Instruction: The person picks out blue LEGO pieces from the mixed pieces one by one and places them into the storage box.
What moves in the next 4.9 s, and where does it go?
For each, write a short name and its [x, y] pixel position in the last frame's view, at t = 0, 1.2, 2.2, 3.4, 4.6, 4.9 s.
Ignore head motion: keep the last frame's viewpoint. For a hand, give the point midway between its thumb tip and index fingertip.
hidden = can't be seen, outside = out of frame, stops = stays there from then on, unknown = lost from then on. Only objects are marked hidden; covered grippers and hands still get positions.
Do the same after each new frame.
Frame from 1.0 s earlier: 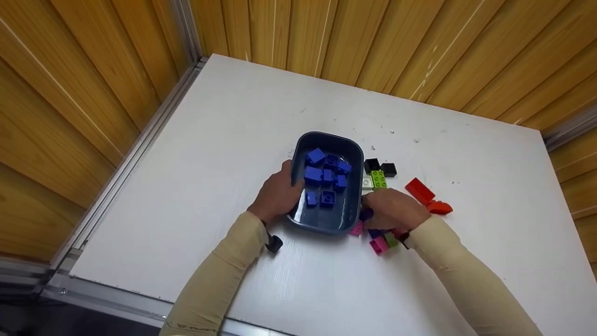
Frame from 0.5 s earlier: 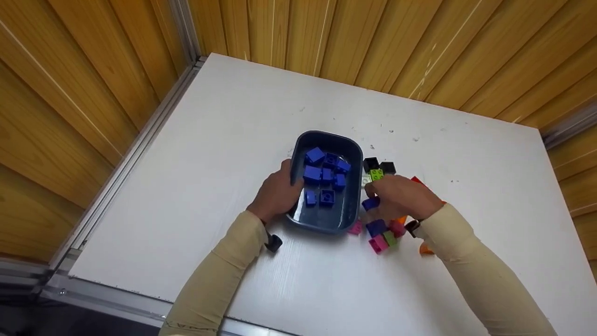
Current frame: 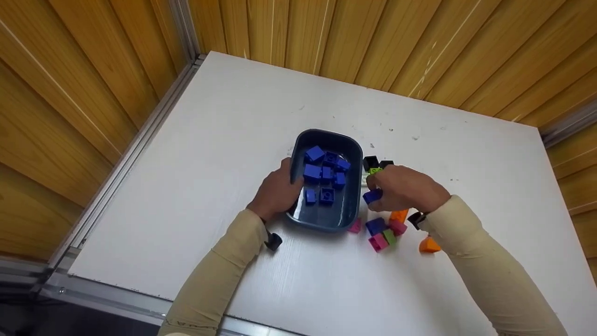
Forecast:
blue rectangular LEGO brick: [372, 196] [355, 192] [347, 193] [339, 198] stops
right hand: [376, 207] [357, 201] [349, 199] [345, 201] [353, 189] [372, 203]

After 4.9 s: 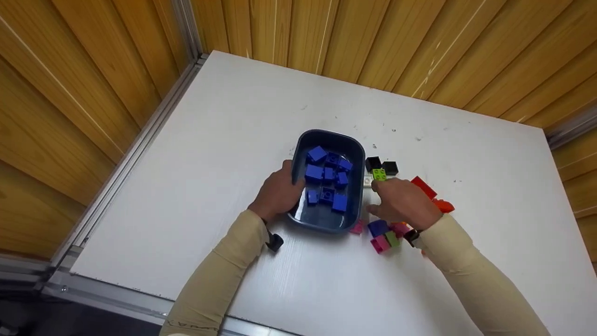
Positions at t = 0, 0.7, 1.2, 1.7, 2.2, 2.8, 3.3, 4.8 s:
right hand: [374, 204] [373, 222] [377, 223] [380, 218] [379, 217] [363, 210] [354, 207] [327, 208]

